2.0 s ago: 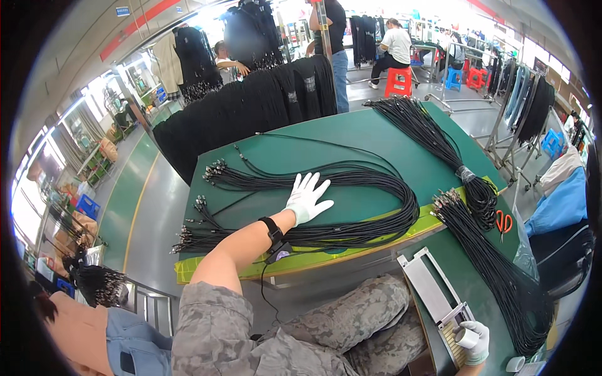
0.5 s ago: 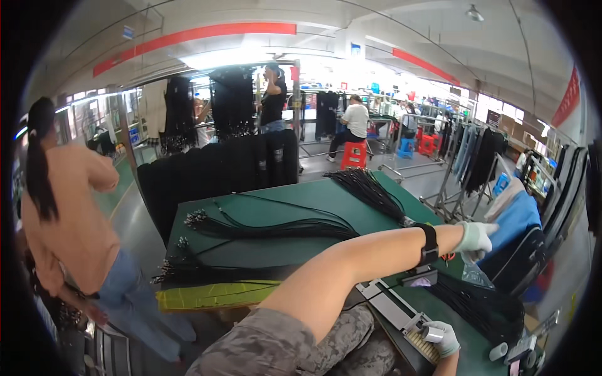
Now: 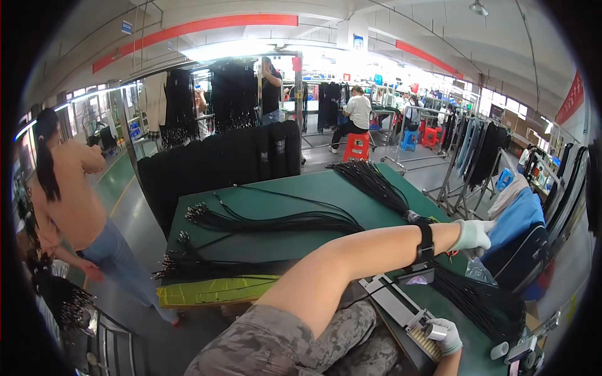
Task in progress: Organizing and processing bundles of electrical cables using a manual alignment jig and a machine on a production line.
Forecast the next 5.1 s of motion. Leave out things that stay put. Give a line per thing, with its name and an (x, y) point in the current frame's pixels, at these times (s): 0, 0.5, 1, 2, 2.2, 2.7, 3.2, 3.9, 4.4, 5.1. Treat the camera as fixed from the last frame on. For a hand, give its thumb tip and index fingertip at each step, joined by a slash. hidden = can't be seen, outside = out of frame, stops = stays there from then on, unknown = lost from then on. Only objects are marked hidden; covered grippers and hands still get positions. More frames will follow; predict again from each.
left hand: (483, 248)/(492, 222) (486, 243)/(498, 216) (506, 241)/(505, 232) (399, 311)/(407, 295) stops

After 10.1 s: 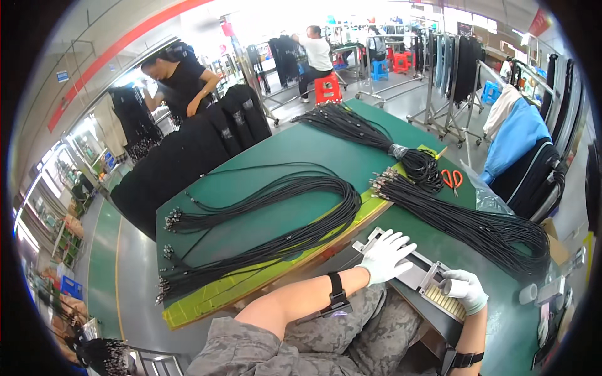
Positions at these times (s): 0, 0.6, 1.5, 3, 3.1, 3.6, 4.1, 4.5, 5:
roll of clear wrapping film: (455, 288) (453, 286) (455, 287) (457, 290) (450, 281) (453, 277) (443, 275) (427, 263) (428, 267)
left hand: (408, 265)/(412, 244) (350, 329)/(400, 297) outside outside (394, 346)/(406, 336) (430, 278)/(432, 269) (444, 273)/(442, 261) (427, 250)/(419, 261) (426, 251)/(420, 269)
right hand: (449, 283)/(445, 275) (448, 283)/(444, 274) (448, 283)/(445, 274) (451, 281)/(446, 272) (446, 279)/(441, 267) (449, 272)/(450, 256) (441, 267)/(446, 250) (442, 268)/(440, 255) (431, 283)/(439, 255)

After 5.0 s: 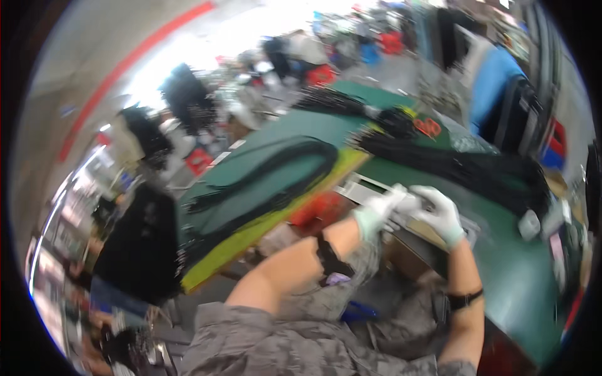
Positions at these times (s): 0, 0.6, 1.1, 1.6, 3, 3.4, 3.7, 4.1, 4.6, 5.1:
roll of clear wrapping film: (407, 202) (422, 196) (427, 197) (425, 197) (425, 202) (426, 206) (424, 207) (425, 209) (426, 209) (424, 215)
left hand: (400, 186)/(403, 208) (387, 206)/(388, 209) (373, 216)/(375, 215) (376, 221)/(378, 218) (419, 211)/(419, 192) (421, 210)/(420, 197) (422, 210)/(421, 200) (423, 211)/(422, 201) (422, 210)/(420, 201) (421, 214)/(420, 208)
right hand: (412, 216)/(415, 189) (428, 200)/(428, 189) (433, 196)/(430, 191) (433, 197)/(430, 192) (430, 208)/(435, 195) (430, 217)/(434, 203) (432, 216)/(433, 207) (435, 215)/(435, 213) (436, 210)/(437, 211) (431, 218)/(432, 216)

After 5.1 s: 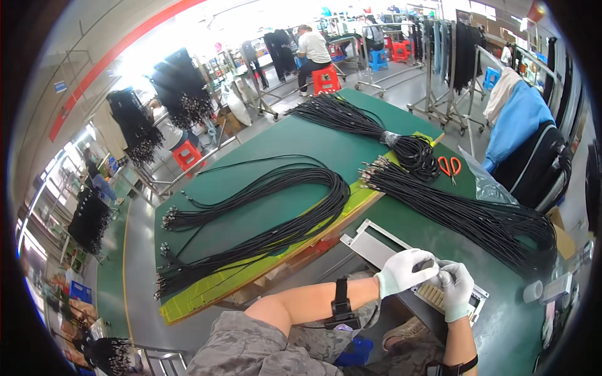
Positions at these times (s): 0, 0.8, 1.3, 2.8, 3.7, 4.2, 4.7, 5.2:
roll of clear wrapping film: (435, 269) (433, 259) (432, 256) (431, 259) (429, 254) (437, 254) (433, 256) (434, 261)
left hand: (434, 270)/(432, 261) (426, 267)/(431, 242) (425, 261)/(430, 240) (425, 263)/(428, 243) (425, 258)/(425, 239) (432, 264)/(433, 240) (430, 268)/(429, 244) (428, 272)/(435, 245)
right hand: (441, 272)/(443, 269) (443, 262)/(445, 251) (452, 257)/(452, 255) (445, 266)/(448, 264) (435, 265)/(441, 256) (445, 265)/(448, 264) stops

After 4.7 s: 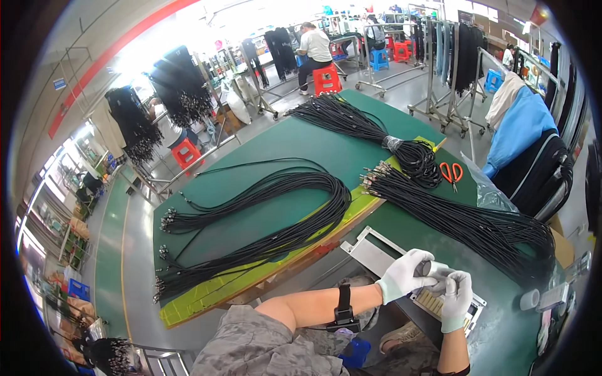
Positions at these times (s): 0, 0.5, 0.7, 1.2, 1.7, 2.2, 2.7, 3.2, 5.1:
roll of clear wrapping film: (433, 270) (434, 275) (432, 269) (440, 272) (484, 261) (466, 265) (463, 267) (456, 266) (482, 309)
untied folded bundle of black cables: (461, 216) (461, 216) (461, 216) (461, 216) (461, 216) (464, 222) (463, 230) (473, 233) (461, 240)
left hand: (429, 281)/(429, 258) (427, 286)/(436, 259) (426, 280)/(429, 253) (424, 286)/(433, 265) (411, 249)/(429, 218) (402, 208)/(421, 191) (402, 207)/(416, 198) (400, 203)/(410, 198) (454, 278)/(476, 255)
right hand: (447, 278)/(448, 279) (447, 280)/(448, 280) (440, 289)/(438, 287) (446, 278)/(446, 262) (492, 270)/(488, 253) (478, 270)/(472, 259) (474, 270)/(469, 259) (469, 268)/(464, 257) (495, 313)/(488, 303)

